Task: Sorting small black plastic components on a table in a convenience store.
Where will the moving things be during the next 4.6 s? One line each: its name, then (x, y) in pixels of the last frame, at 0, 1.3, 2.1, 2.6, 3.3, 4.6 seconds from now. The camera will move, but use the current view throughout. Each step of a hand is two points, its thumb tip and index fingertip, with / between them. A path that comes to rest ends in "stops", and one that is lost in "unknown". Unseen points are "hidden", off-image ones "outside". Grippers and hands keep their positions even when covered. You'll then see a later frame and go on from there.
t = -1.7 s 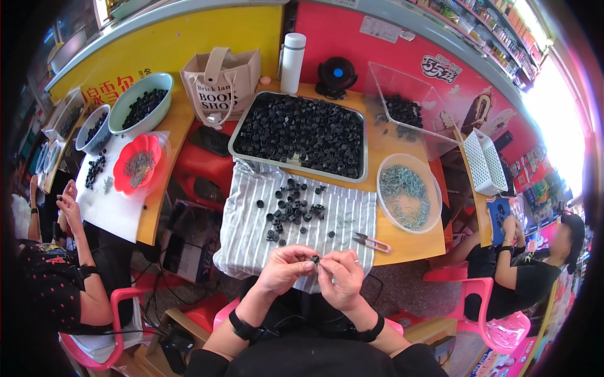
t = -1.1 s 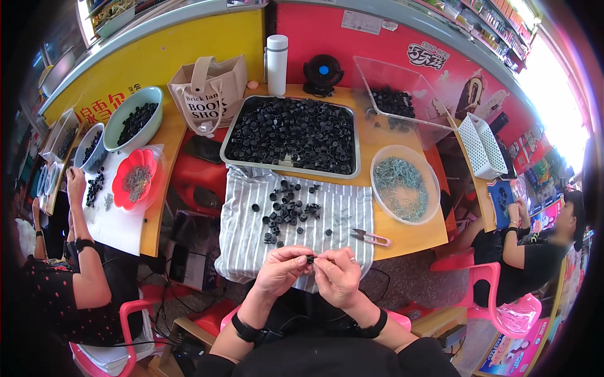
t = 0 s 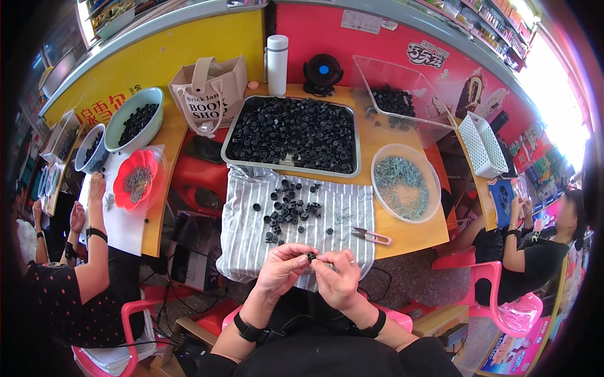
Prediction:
left hand: (302, 258)/(307, 248) (305, 258)/(309, 252) (305, 259)/(309, 254) (306, 253)/(311, 249) (304, 250)/(309, 235) (312, 255)/(317, 249)
right hand: (320, 269)/(315, 261) (312, 265)/(318, 261) (312, 265)/(317, 260) (314, 259)/(318, 255) (394, 146)/(398, 135) (322, 264)/(323, 263)

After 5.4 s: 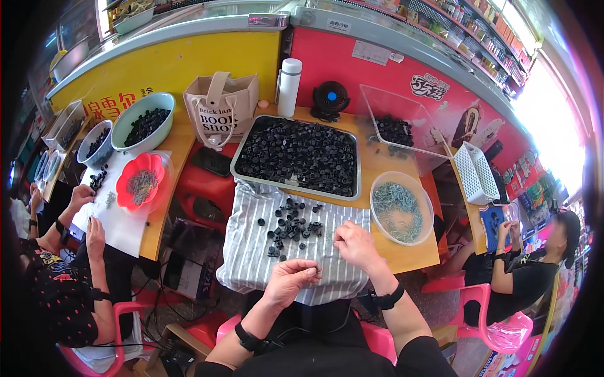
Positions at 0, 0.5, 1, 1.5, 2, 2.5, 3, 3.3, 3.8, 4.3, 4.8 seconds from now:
small black plastic disc: hidden hidden (318, 271) (317, 271) (315, 270) (315, 270) (314, 271) (314, 269) (312, 272) (331, 264) (333, 265)
left hand: (310, 270)/(315, 263) (309, 271)/(314, 264) (310, 273)/(314, 265) (312, 274)/(317, 268) (308, 270)/(314, 263) (308, 270)/(314, 263) (307, 271)/(313, 263) (307, 269)/(313, 261) (309, 272)/(314, 263) (266, 242)/(266, 233) (269, 240)/(269, 228)
right hand: (337, 244)/(340, 242) (341, 244)/(341, 241) (324, 270)/(324, 261) (320, 269)/(324, 260) (320, 266)/(328, 261) (319, 270)/(327, 267) (319, 270)/(321, 270) (318, 270)/(317, 266) (317, 272)/(320, 269) (333, 267)/(336, 259) (339, 265)/(337, 261)

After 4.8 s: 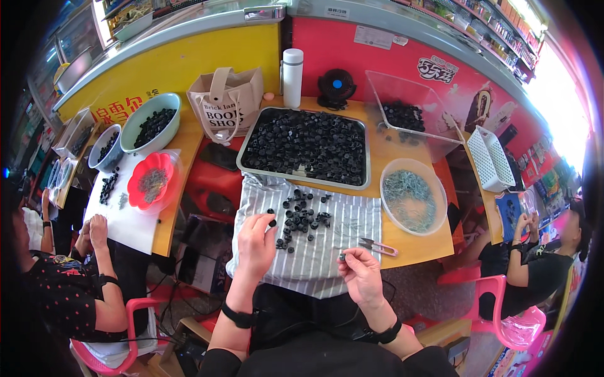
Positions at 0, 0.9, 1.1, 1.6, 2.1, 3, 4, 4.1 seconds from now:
small black plastic disc: (342, 256) (336, 268) hidden hidden hidden hidden hidden hidden
round black plastic cap: (273, 223) (327, 265) (328, 266) (327, 267) (326, 267) (324, 270) stops
left hand: (277, 231)/(278, 219) (323, 272)/(327, 259) (322, 272)/(327, 259) (321, 274)/(325, 260) (316, 268)/(326, 259) (315, 272)/(323, 263) (314, 275)/(322, 268) (314, 274)/(322, 268)
right hand: (349, 256)/(347, 252) (336, 273)/(341, 268) (333, 272)/(339, 266) (330, 274)/(335, 269) (330, 273)/(334, 269) (326, 276)/(330, 273) (318, 280)/(330, 274) (318, 279)/(330, 274)

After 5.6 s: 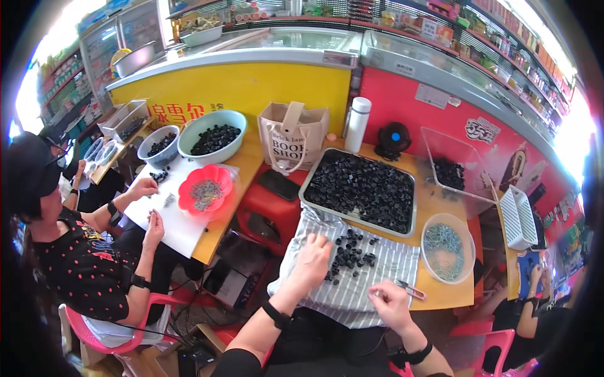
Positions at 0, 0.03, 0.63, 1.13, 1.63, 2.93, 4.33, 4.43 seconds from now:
left hand: (322, 257)/(330, 246) (321, 257)/(330, 247) (357, 291)/(359, 278) (332, 267)/(333, 264) stops
right hand: (372, 297)/(372, 292) (373, 299)/(373, 294) (376, 302)/(376, 298) (370, 287)/(370, 283) (357, 293)/(361, 285) (378, 272)/(377, 272) (376, 290)/(375, 287) (376, 292)/(374, 288)

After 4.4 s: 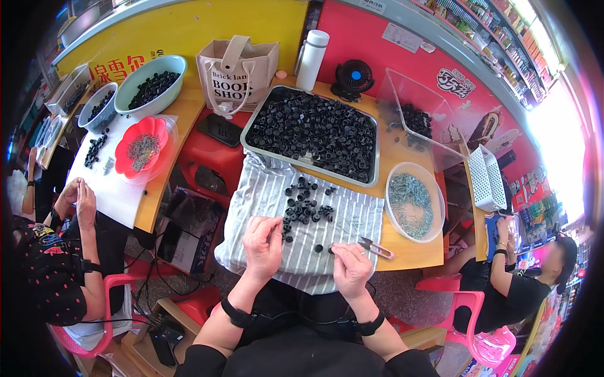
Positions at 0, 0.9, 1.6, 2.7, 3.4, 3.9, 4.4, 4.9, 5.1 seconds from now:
round black plastic cap: (318, 248) (318, 248) (318, 248) (320, 258) (317, 265) stops
small black plastic disc: (330, 250) (337, 252) (327, 265) (343, 254) (327, 271) hidden hidden hidden hidden
left hand: (279, 225)/(280, 221) (297, 238)/(297, 232) (320, 259)/(325, 254) (319, 264)/(323, 257) (313, 272)/(315, 260) stops
right hand: (338, 252)/(335, 248) (335, 256)/(335, 244) (331, 265)/(334, 261) (344, 260)/(347, 256) (329, 275)/(334, 271) (323, 275)/(327, 270) stops

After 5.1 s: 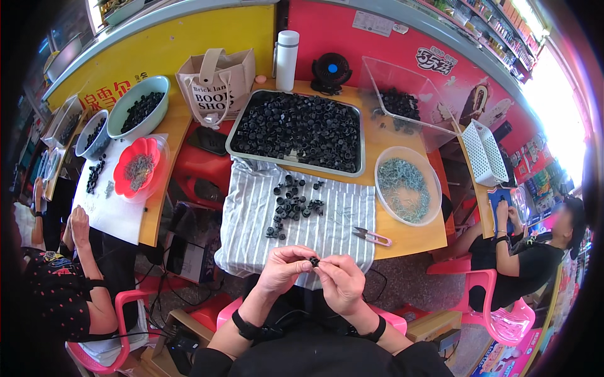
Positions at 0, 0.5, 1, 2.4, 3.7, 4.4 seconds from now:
left hand: (307, 265)/(310, 255) (307, 265)/(312, 256) (306, 262)/(310, 254) (306, 257)/(312, 254) (315, 255)/(321, 248) (313, 254)/(319, 247)
right hand: (318, 269)/(321, 264) (317, 269)/(316, 265) (315, 268)/(315, 263) (315, 263)/(324, 264) (321, 225)/(321, 216) (310, 223)/(313, 217)

